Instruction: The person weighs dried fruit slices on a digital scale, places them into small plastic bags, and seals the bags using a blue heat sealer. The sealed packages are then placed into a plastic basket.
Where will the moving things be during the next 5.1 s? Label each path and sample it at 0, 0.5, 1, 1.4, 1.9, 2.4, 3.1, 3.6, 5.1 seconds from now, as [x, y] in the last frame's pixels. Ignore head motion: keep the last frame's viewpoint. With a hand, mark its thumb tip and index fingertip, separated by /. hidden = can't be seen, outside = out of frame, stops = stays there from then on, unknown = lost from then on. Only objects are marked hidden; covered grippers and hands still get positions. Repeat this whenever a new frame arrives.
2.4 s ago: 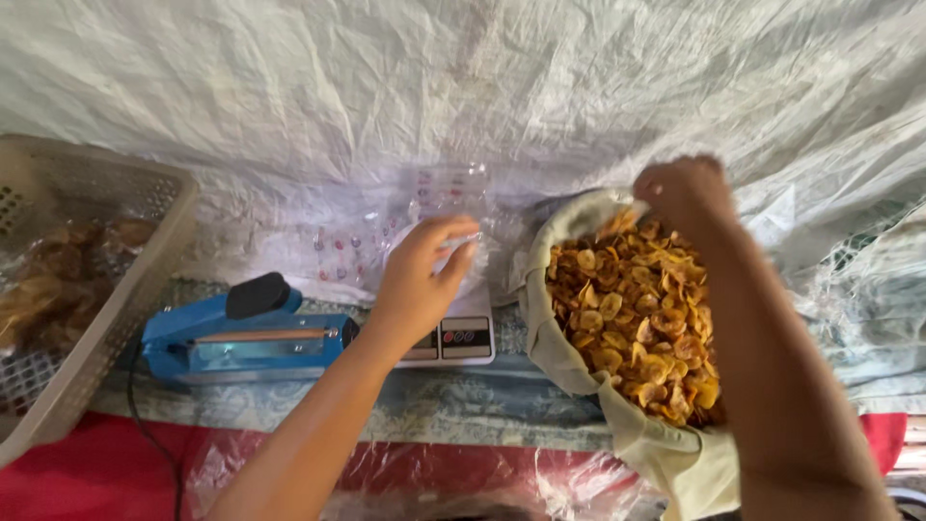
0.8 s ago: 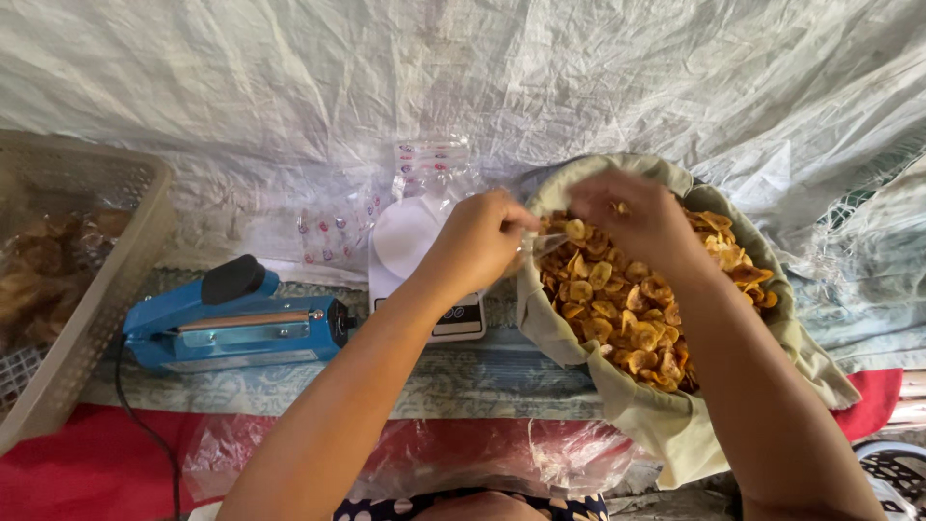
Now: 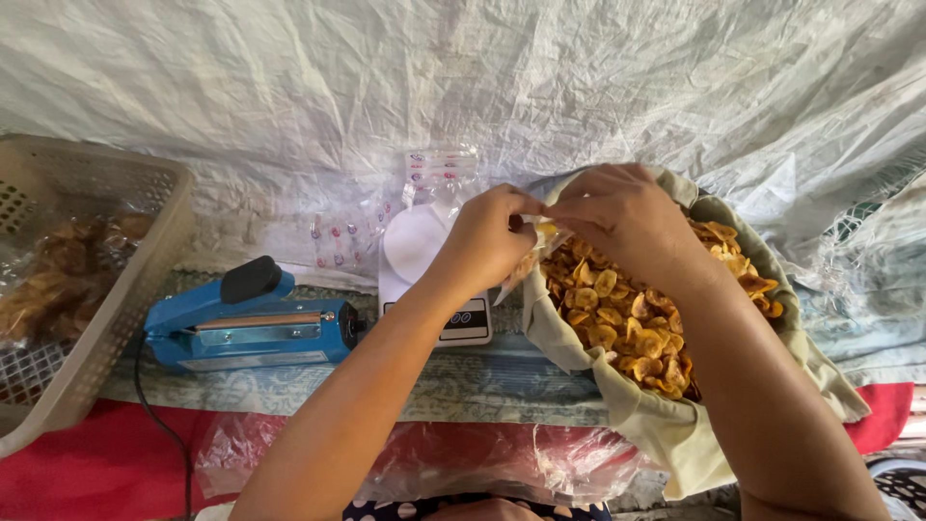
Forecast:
small clear plastic bag: [527, 256] [530, 240] [536, 254] [529, 244] [533, 260] [524, 249] [464, 217] [445, 195] [473, 220]
left hand: [532, 228]/[540, 210] [521, 224]/[534, 204] [536, 238]/[546, 213] [524, 233]/[534, 208] [532, 254]/[539, 230] [514, 245]/[525, 217] [458, 185]/[466, 153] [425, 172]/[428, 137] [473, 202]/[495, 170]
right hand: [563, 223]/[556, 212] [599, 261]/[600, 248] [579, 216]/[571, 206] [595, 265]/[589, 248] [586, 224]/[571, 207] [581, 260]/[572, 250] [508, 214]/[498, 192] [469, 233]/[463, 228] [550, 242]/[540, 237]

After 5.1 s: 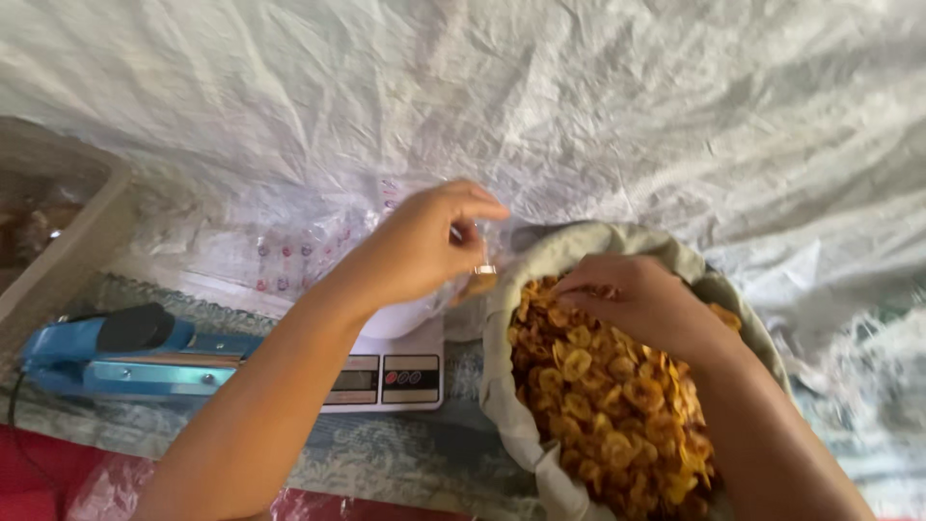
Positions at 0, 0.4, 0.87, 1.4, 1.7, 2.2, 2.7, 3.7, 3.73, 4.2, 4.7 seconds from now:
left hand: [483, 250]/[512, 216] [479, 258]/[494, 220] [464, 258]/[484, 223] [476, 250]/[485, 238] [473, 235]/[468, 223] [466, 256]/[485, 249] [471, 259]/[496, 248] [470, 255]/[488, 232] [468, 254]/[487, 232] [460, 248]/[480, 231] [482, 258]/[502, 234]
right hand: [564, 300]/[553, 292] [511, 240]/[501, 228] [535, 272]/[516, 248] [501, 300]/[494, 266] [494, 281]/[483, 259] [621, 349]/[627, 328] [535, 262]/[526, 240] [503, 238]/[492, 221] [506, 235]/[495, 220] [580, 268]/[576, 263] [524, 239]/[512, 221]

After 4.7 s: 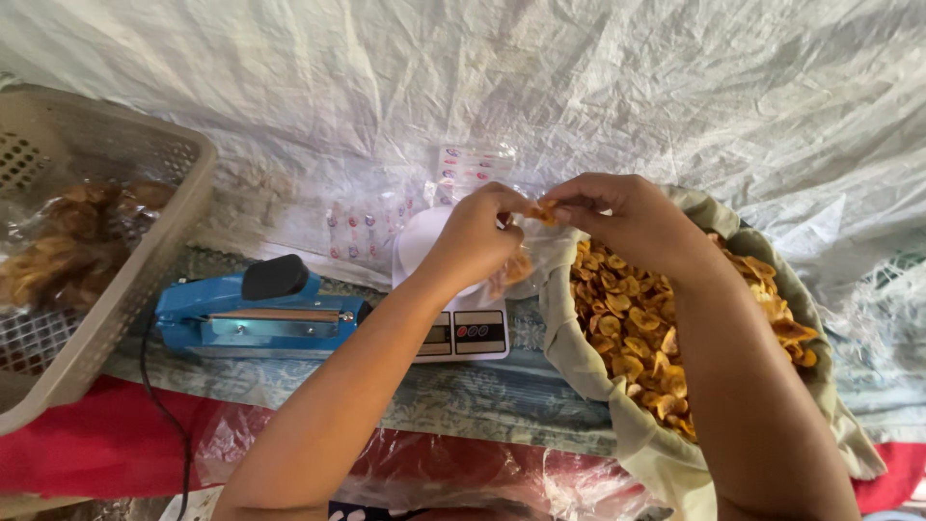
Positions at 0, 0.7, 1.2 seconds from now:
right hand: [560, 215]/[546, 199] [587, 248]/[583, 240] [553, 215]/[544, 202]

